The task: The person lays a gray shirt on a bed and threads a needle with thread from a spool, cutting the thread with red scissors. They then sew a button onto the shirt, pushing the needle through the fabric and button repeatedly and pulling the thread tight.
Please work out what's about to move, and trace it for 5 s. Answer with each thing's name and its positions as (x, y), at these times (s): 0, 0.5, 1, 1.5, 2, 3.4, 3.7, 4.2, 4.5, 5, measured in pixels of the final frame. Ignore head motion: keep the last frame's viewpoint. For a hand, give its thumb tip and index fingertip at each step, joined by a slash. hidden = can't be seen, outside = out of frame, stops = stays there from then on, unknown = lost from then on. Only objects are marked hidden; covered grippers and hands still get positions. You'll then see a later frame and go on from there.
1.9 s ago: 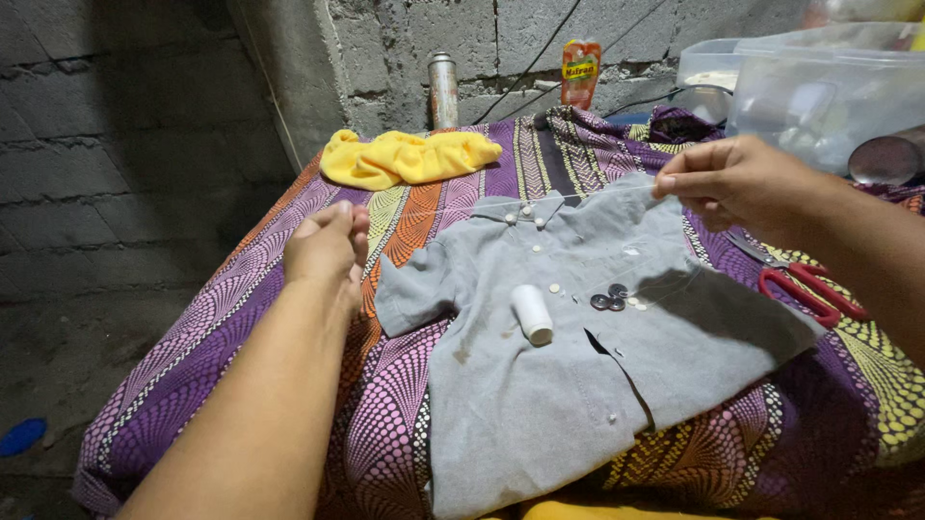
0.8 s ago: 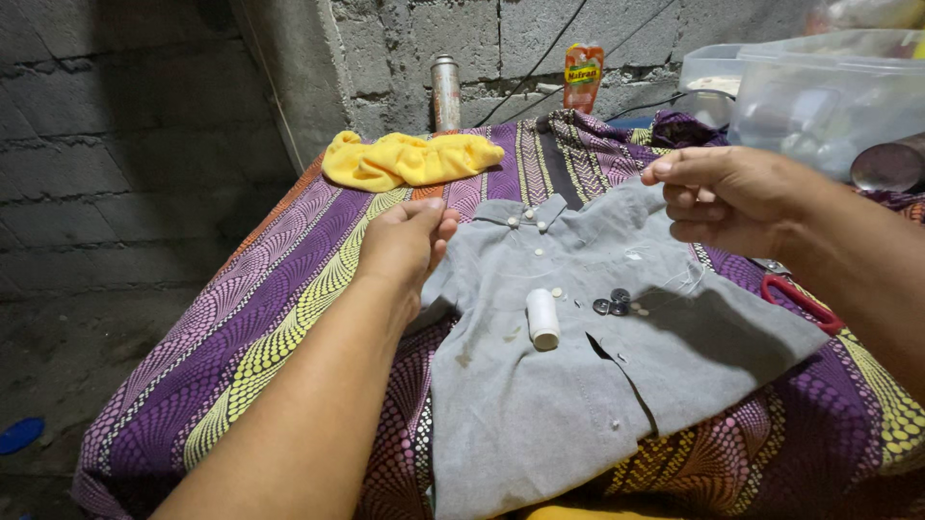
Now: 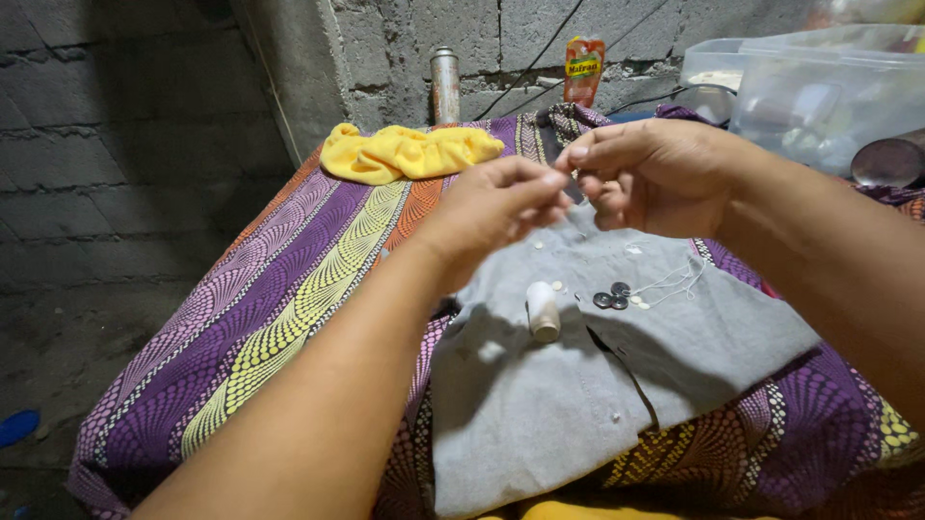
needle with white thread: (564, 170) (458, 178) (498, 216) (490, 218) (479, 206) (459, 154) (440, 145) (512, 156) (584, 195) (557, 229)
left hand: (560, 179)/(563, 186) (448, 174)/(451, 187) (448, 170)/(452, 186) (450, 163)/(453, 177) (447, 148)/(450, 158) (375, 40)/(376, 58) outside/(307, 9) (380, 111)/(383, 129) (446, 218)/(441, 237) (413, 260)/(419, 264)
right hand: (574, 148)/(565, 160) (605, 240)/(601, 244) (549, 251)/(541, 259) (528, 269)/(524, 272) (530, 266)/(510, 266) (535, 248)/(538, 256) (535, 259)/(537, 265) (643, 203)/(649, 210) (719, 175)/(721, 183) (697, 196)/(699, 207)

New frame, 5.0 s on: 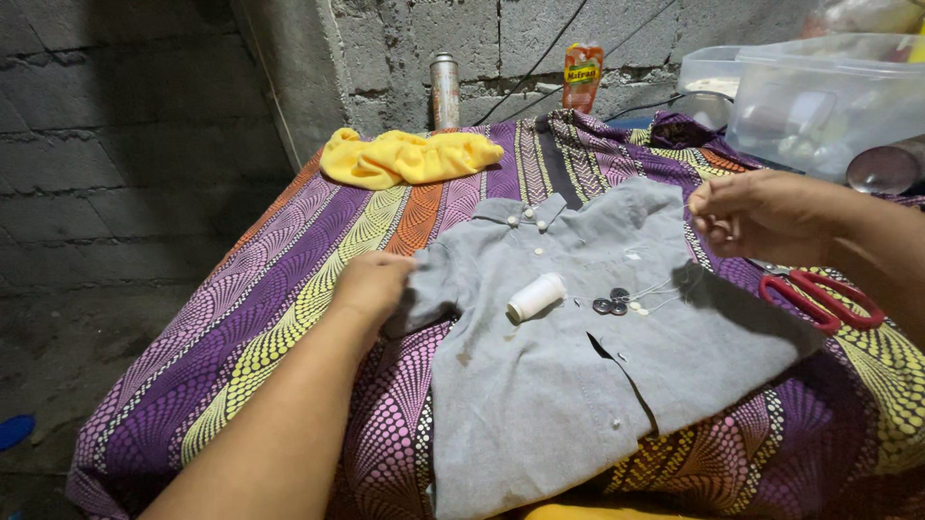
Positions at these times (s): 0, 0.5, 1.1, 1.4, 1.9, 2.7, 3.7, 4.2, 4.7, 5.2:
needle with white thread: (556, 234) (610, 195) (605, 218) (608, 216) (601, 198) (616, 207) (664, 183) (516, 281) (509, 220) (585, 115)
left hand: (413, 264)/(418, 269) (602, 169)/(604, 189) (593, 216)/(586, 236) (596, 228)/(595, 250) (589, 194)/(590, 215) (608, 213)/(607, 221) (517, 227)/(537, 209) (473, 273)/(480, 248) (510, 205)/(524, 217) (485, 145)/(475, 160)
right hand: (695, 201)/(697, 213) (623, 201)/(623, 209) (618, 216)/(615, 222) (625, 202)/(620, 206) (630, 202)/(618, 198) (632, 197)/(612, 187) (675, 182)/(665, 176) (567, 251)/(570, 248) (520, 230)/(517, 232) (687, 86)/(690, 102)

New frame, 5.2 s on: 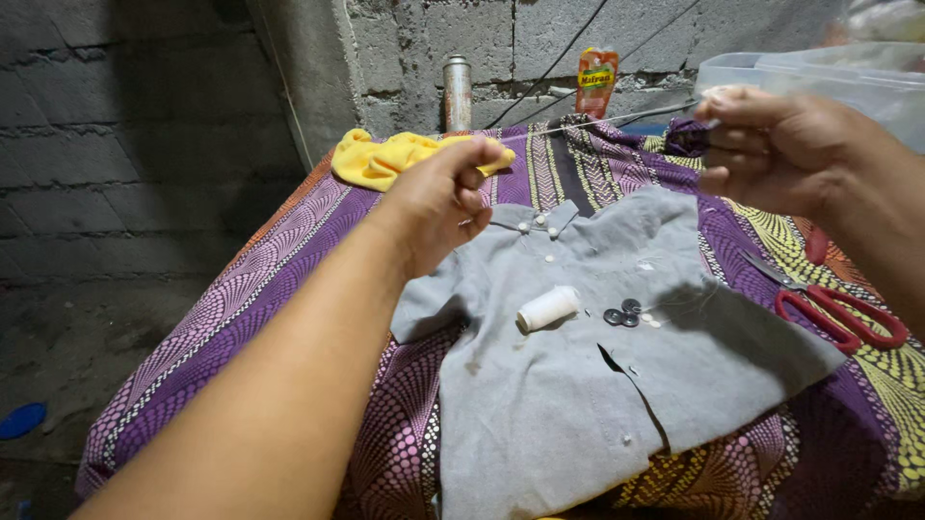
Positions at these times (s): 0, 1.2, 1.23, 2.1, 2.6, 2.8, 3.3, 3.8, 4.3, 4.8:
needle with white thread: (600, 121) (555, 181) (555, 183) (561, 199) (560, 200) (565, 195) (586, 195) (558, 227) (548, 232) (575, 243)
left hand: (497, 150)/(487, 165) (531, 176)/(549, 192) (530, 178)/(549, 193) (540, 229)/(551, 223) (556, 218)/(566, 216) (556, 214)/(562, 218) (555, 219)/(555, 226) (548, 235)/(542, 240) (540, 234)/(538, 246) (520, 285)/(509, 252)
right hand: (705, 94)/(707, 111) (565, 172)/(548, 176) (565, 176)/(554, 182) (579, 171)/(579, 184) (577, 166)/(575, 180) (585, 162)/(586, 176) (608, 174)/(611, 180) (599, 208)/(572, 189) (554, 232)/(557, 237) (579, 243)/(582, 250)

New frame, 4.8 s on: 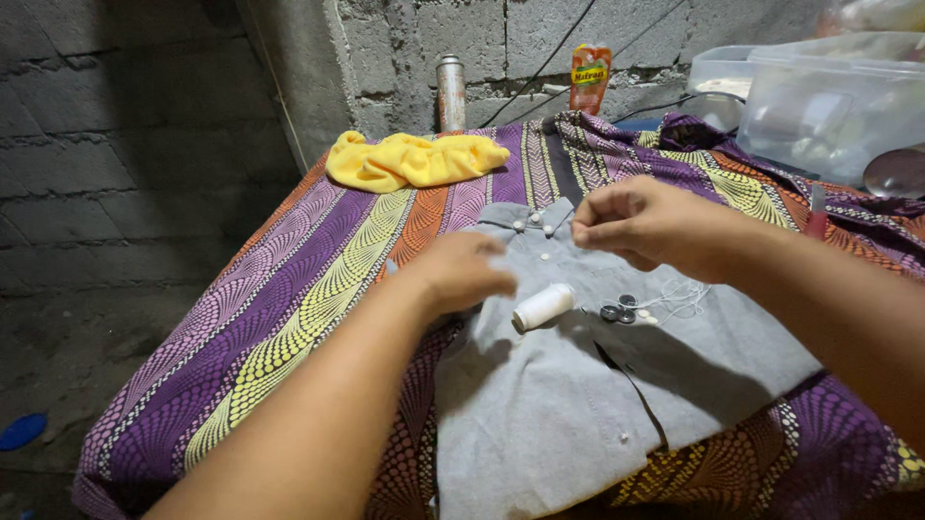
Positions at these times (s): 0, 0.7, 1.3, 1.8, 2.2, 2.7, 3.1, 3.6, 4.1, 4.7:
needle with white thread: (571, 240) (551, 218) (581, 206) (528, 232) (573, 215) (564, 222) (550, 222) (575, 220) (543, 220) (599, 218)
left hand: (517, 284)/(506, 251) (474, 232)/(474, 245) (568, 191)/(571, 182) (437, 235)/(442, 220) (563, 189)/(561, 199) (540, 210)/(524, 222) (496, 206)/(480, 219) (508, 211)/(494, 222) (537, 208)/(514, 217) (594, 215)/(580, 224)
right hand: (575, 240)/(578, 247) (620, 208)/(626, 215) (597, 205)/(600, 211) (610, 219)/(613, 225) (575, 230)/(584, 239) (587, 224)/(594, 236) (607, 228)/(607, 236) (650, 219)/(643, 221) (552, 227)/(551, 236) (601, 221)/(602, 227)

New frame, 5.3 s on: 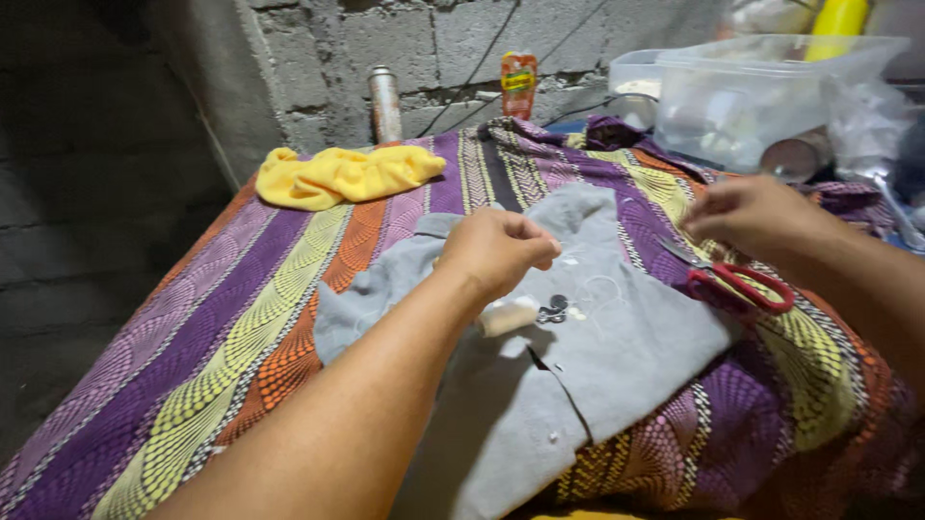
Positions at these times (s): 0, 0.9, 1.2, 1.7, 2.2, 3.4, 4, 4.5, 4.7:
white thread spool: (507, 316) (507, 316) (507, 316) (507, 316) (507, 316) (507, 316) (575, 229) hidden hidden
red-handled scissors: (726, 277) (650, 236) (592, 272) (566, 264) (555, 256) (640, 255) (631, 286) stops
needle with white thread: (558, 253) (514, 254) (490, 245) (495, 245) (504, 240) (462, 243) (423, 227) (450, 237) (451, 246)
left hand: (554, 249)/(550, 256) (503, 236)/(502, 243) (479, 232)/(479, 238) (487, 232)/(483, 240) (493, 234)/(492, 241) (449, 231)/(450, 232) (405, 211)/(407, 219) (405, 197)/(415, 201) (341, 224)/(349, 223)
right hand: (691, 234)/(686, 232) (667, 235)/(643, 259) (609, 213)/(577, 314) (578, 205)/(570, 306) (564, 205)/(577, 286) (639, 257)/(672, 251) (572, 241)/(579, 218) (486, 227)/(478, 242) (560, 232)/(557, 245)

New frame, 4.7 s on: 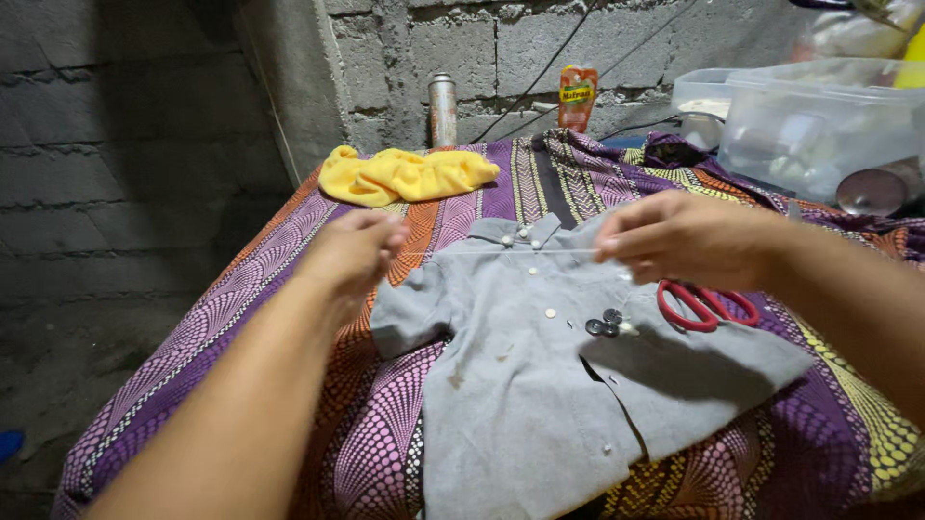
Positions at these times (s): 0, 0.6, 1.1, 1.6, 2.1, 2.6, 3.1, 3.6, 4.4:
needle with white thread: (499, 251) (574, 277) (561, 268) (533, 260) (531, 265) (553, 244) (571, 239) (565, 242) (570, 250)
left hand: (394, 222)/(401, 221) (503, 223)/(518, 225) (549, 241)/(543, 248) (532, 251)/(532, 260) (538, 223)/(544, 234) (554, 235)/(563, 243) (553, 239)/(557, 248) (556, 246)/(563, 255) (566, 256)/(560, 267)
right hand: (610, 247)/(606, 260) (579, 269)/(584, 282) (574, 267)/(574, 278) (638, 199)/(633, 209) (636, 190)/(634, 197) (566, 233)/(562, 232) (601, 208)/(609, 216) (585, 237)/(563, 229) (587, 247)/(580, 239)

